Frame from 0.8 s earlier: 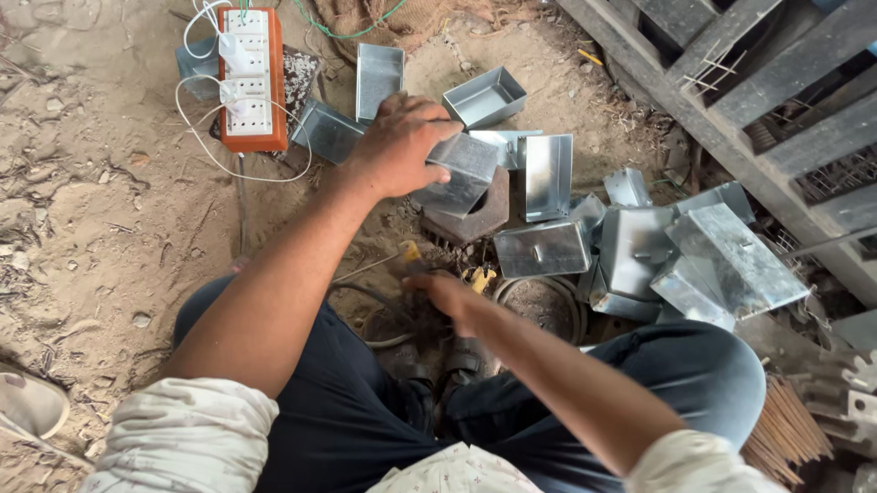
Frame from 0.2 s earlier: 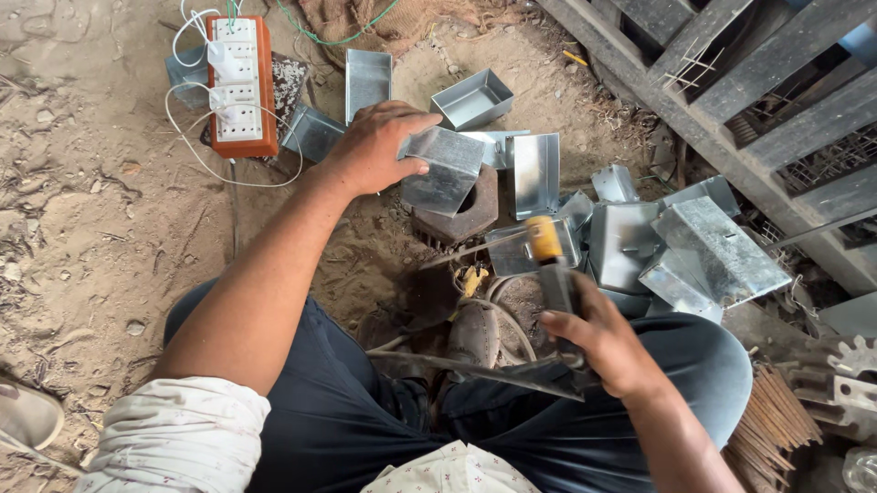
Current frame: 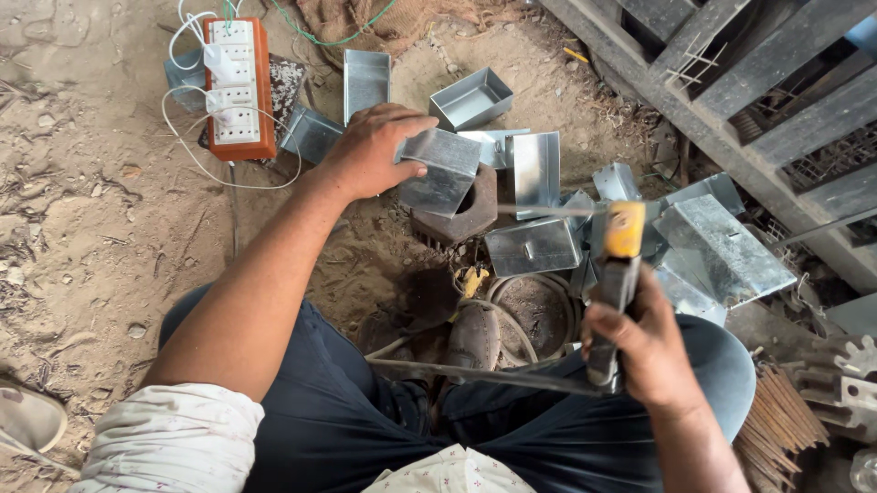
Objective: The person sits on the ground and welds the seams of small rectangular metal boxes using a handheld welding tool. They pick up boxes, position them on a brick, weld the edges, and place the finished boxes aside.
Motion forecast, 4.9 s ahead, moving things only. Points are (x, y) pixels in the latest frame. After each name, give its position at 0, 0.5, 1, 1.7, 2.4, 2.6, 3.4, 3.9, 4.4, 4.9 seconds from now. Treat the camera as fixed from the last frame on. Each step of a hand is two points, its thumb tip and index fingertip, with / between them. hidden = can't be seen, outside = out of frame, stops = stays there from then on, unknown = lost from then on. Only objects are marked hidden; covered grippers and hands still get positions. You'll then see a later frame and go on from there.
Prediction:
yellow and black welding electrode holder: (619, 260) (594, 242) (614, 250) (611, 241) (594, 250) (596, 250) (597, 250) (581, 248) stops
right hand: (591, 314)/(602, 267) (548, 259)/(581, 238) (559, 264)/(590, 237) (566, 262)/(591, 246) (550, 269)/(582, 242) (551, 268)/(582, 241) (550, 267)/(582, 242) (534, 263)/(567, 244) (537, 267)/(570, 244) (536, 264)/(572, 240)

